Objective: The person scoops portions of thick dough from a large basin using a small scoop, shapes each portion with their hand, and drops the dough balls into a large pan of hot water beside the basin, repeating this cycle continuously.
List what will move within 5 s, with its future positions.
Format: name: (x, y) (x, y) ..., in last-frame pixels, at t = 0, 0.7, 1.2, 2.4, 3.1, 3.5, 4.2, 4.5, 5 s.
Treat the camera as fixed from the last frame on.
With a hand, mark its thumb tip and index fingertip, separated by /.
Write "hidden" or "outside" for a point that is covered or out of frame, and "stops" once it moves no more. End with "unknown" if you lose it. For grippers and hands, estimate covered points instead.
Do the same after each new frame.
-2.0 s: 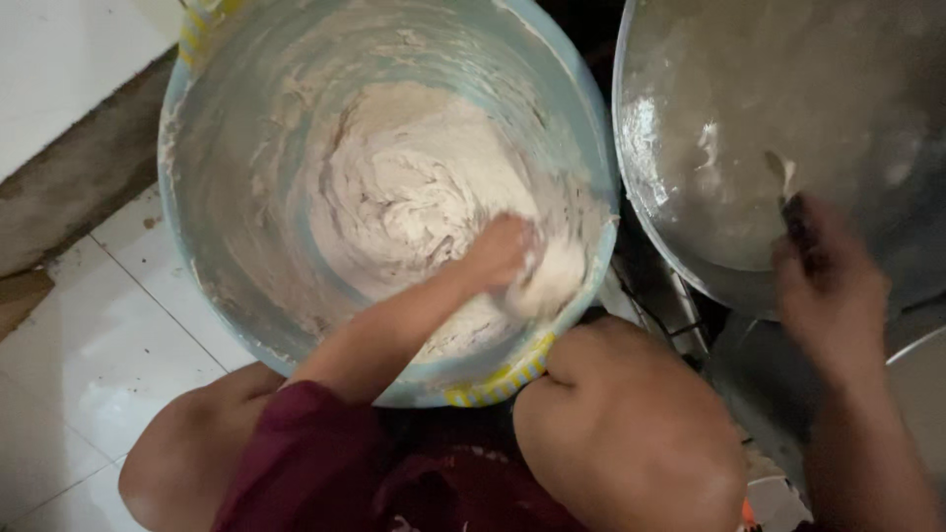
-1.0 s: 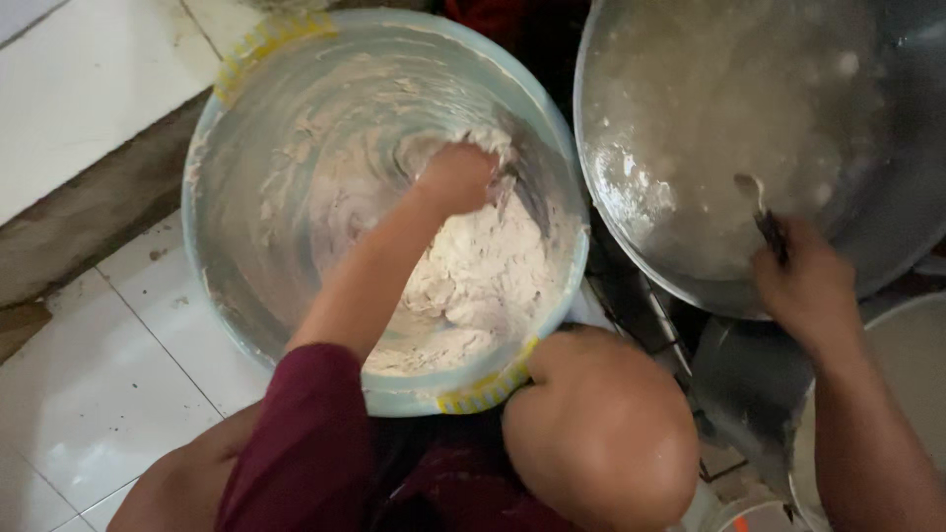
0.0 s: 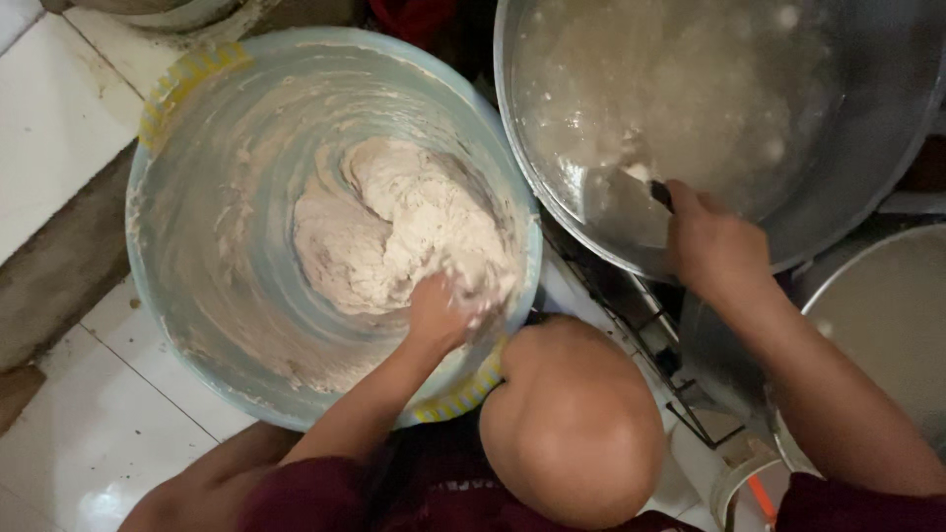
small white scoop with dark handle: (650, 185) (550, 263) (646, 218) (616, 232) (595, 155) (646, 100) (564, 201) (620, 139) (538, 237)
mass of thick pale dough: (402, 229) (392, 227) (398, 226) (395, 226) (401, 226) (388, 221) stops
left hand: (481, 306)/(496, 294) (534, 262)/(525, 247) (517, 248)/(503, 253) (529, 247)/(515, 256) (475, 205)/(435, 207) (515, 223)/(499, 227) (520, 222)/(489, 223) (513, 221)/(506, 234) (533, 229)/(516, 218)
right hand: (682, 222)/(675, 188) (582, 295)/(563, 253) (672, 252)/(668, 211) (644, 269)/(634, 239) (614, 184)/(600, 161) (654, 132)/(663, 101) (601, 237)/(587, 205) (638, 171)/(634, 137) (571, 264)/(556, 234)

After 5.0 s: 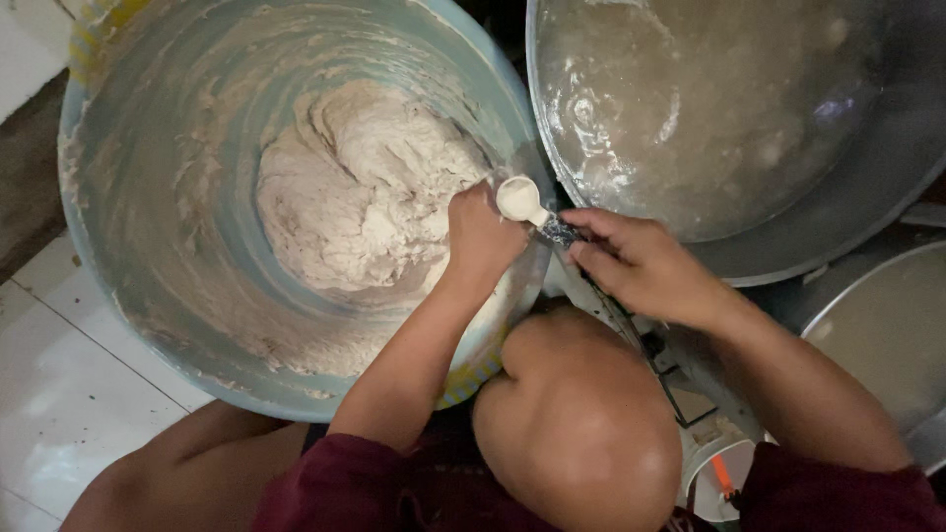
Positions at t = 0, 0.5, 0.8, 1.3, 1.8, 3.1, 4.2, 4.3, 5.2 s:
small white scoop with dark handle: (541, 217) (645, 96) (553, 209) (558, 186) (614, 63) (614, 132) (634, 176) (582, 211) (628, 173)
mass of thick pale dough: (370, 188) (367, 187) (370, 188) (385, 208) (383, 192) (370, 187) (371, 189) (371, 189) (389, 199)
left hand: (532, 205)/(514, 192) (514, 198)/(503, 209) (529, 206)/(510, 201) (344, 219)/(325, 225) (487, 210)/(493, 200) (518, 192)/(508, 206) (525, 213)/(508, 217) (533, 214)/(514, 216) (372, 311)/(370, 288)
right hand: (575, 249)/(560, 215) (661, 148)/(659, 100) (584, 250)/(573, 203) (592, 222)/(573, 187) (629, 102)/(639, 65) (644, 181)/(635, 148) (659, 225)/(659, 185) (616, 251)/(613, 209) (654, 204)/(640, 181)

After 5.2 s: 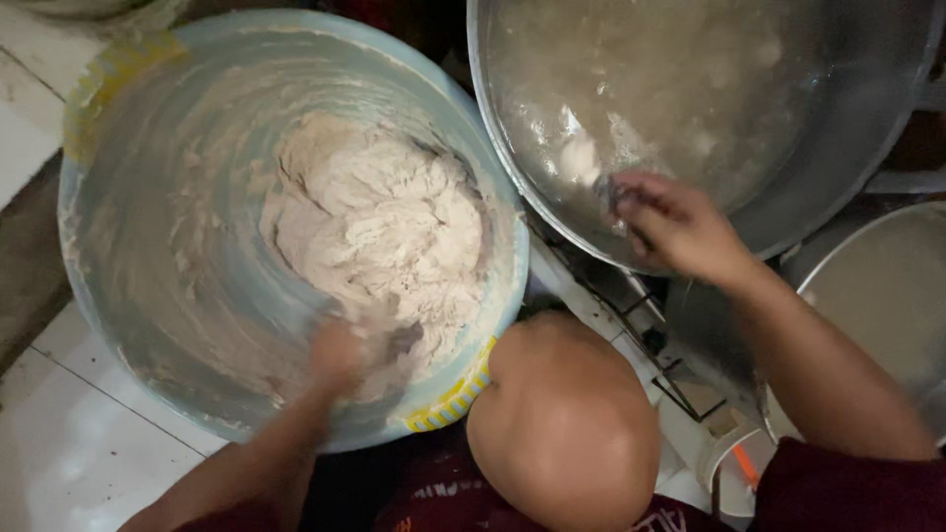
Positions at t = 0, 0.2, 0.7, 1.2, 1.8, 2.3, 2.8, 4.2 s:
small white scoop with dark handle: (597, 179) (628, 132) (675, 111) (533, 250) (627, 187) (536, 256) (629, 180) (645, 149)
left hand: (374, 338)/(370, 317) (425, 335)/(436, 306) (507, 230)/(487, 235) (514, 241)/(498, 230) (499, 232)/(487, 248) (519, 251)/(495, 236) (487, 225)/(466, 225) (506, 235)/(488, 240)
right hand: (625, 205)/(610, 184) (639, 171)/(645, 137) (681, 174)/(678, 152) (572, 283)/(550, 251) (652, 234)/(639, 200) (575, 288)/(550, 251) (655, 222)/(648, 180) (663, 189)/(671, 150)

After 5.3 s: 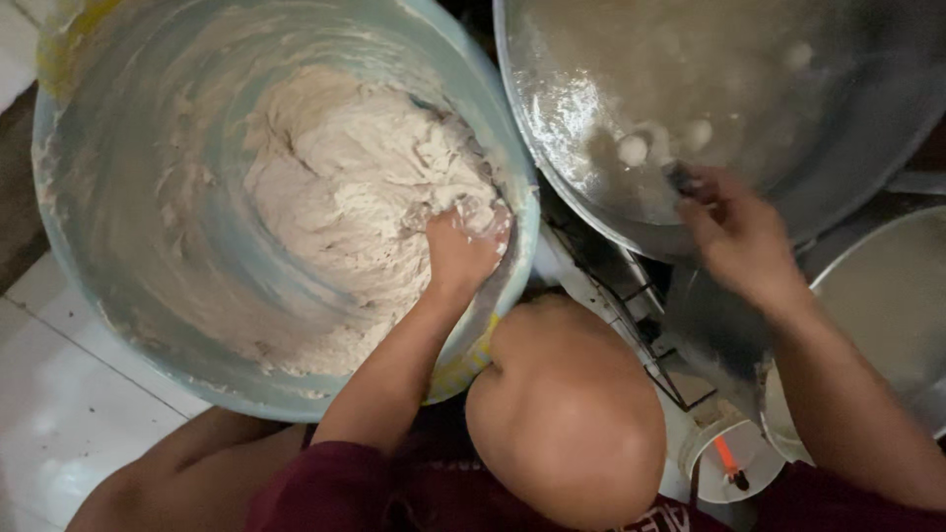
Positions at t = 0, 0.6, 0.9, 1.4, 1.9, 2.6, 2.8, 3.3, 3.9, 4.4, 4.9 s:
small white scoop with dark handle: (667, 166) (547, 242) (641, 186) (565, 221) (588, 192) (662, 154) (570, 216) (557, 230) (673, 172) (680, 143) (553, 217)
mass of thick pale dough: (367, 185) (365, 196) (372, 192) (366, 187) (374, 190) (363, 185) (365, 184) (365, 182) (379, 207) (376, 176) (372, 176)
left hand: (504, 209)/(491, 216) (523, 223)/(511, 213) (504, 209)/(495, 222) (529, 217)/(512, 214) (441, 175)/(411, 160) (513, 211)/(499, 214) (533, 211)/(515, 216) (482, 189)/(481, 183) (329, 272)/(316, 253) (492, 245)/(495, 227) (523, 223)/(511, 213)
right hand: (684, 203)/(682, 168) (592, 271)/(567, 240) (663, 225)/(653, 192) (610, 262)/(594, 222) (627, 229)/(609, 194) (683, 208)/(673, 183) (610, 256)/(596, 226) (587, 266)/(566, 235) (686, 206)/(693, 179) (688, 177)/(701, 139) (588, 257)/(574, 214)

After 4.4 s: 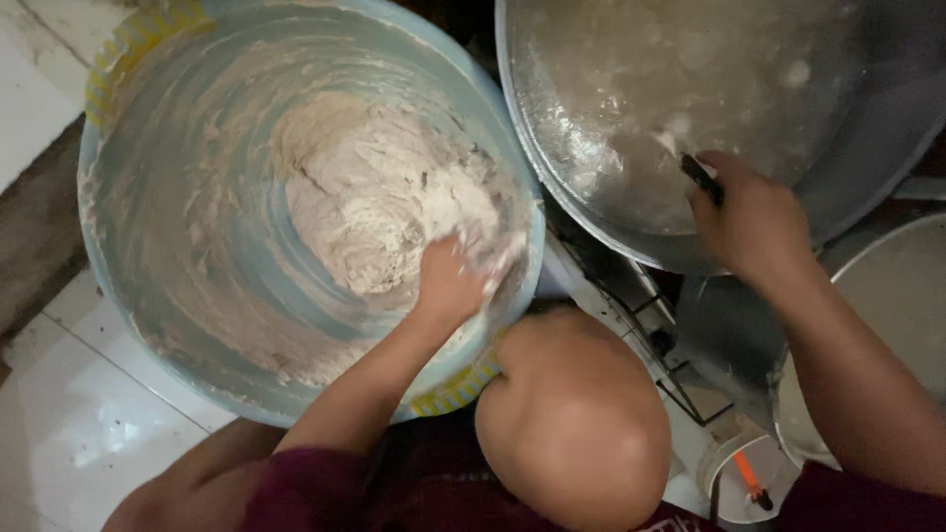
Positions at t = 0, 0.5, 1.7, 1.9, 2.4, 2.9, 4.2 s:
small white scoop with dark handle: (683, 160) (558, 234) (532, 251) (580, 195) (613, 144) (538, 233) (522, 228)
mass of thick pale dough: (387, 197) (383, 197) (383, 197) (398, 214) (383, 200) (375, 194) (375, 194)
left hand: (500, 262)/(504, 244) (530, 239)/(519, 230) (515, 222)/(498, 219) (430, 180)/(366, 147) (501, 227)/(493, 225) (523, 234)/(509, 214) (505, 236)/(475, 219)
right hand: (692, 192)/(704, 154) (594, 272)/(579, 230) (566, 283)/(546, 236) (598, 233)/(591, 183) (631, 193)/(636, 154) (576, 270)/(563, 230) (566, 257)/(546, 229)

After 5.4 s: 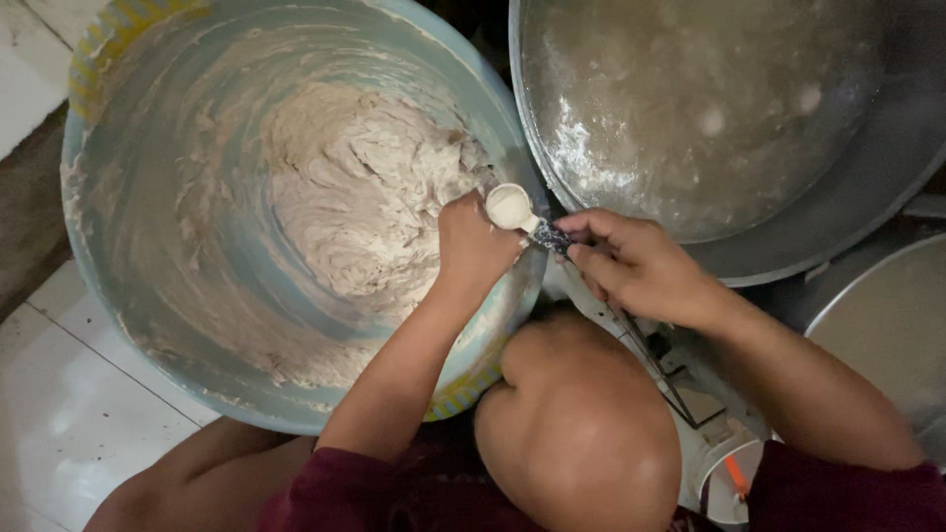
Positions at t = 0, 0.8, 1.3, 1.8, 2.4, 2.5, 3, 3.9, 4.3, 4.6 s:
small white scoop with dark handle: (532, 223) (563, 203) (530, 228) (649, 71) (574, 194) (553, 207) (586, 142) (551, 238) (708, 123) (720, 104)
mass of thick pale dough: (377, 192) (377, 192) (376, 198) (383, 197) (372, 193) (372, 193) (376, 192) (370, 216) (390, 228) (383, 201)
left hand: (519, 214)/(507, 209) (522, 212)/(504, 209) (447, 221)/(427, 203) (431, 285)/(431, 265) (523, 197)/(503, 204) (526, 206)/(506, 205) (513, 203)/(479, 210) (525, 227)/(500, 217) (455, 142)/(437, 139) (508, 215)/(502, 201)
right hand: (572, 254)/(554, 232) (610, 238)/(596, 203) (576, 257)/(556, 231) (658, 111)/(672, 80) (630, 231)/(614, 196) (596, 246)/(582, 208) (619, 189)/(612, 148) (598, 273)/(576, 237) (711, 141)/(706, 117) (712, 160)/(705, 138)

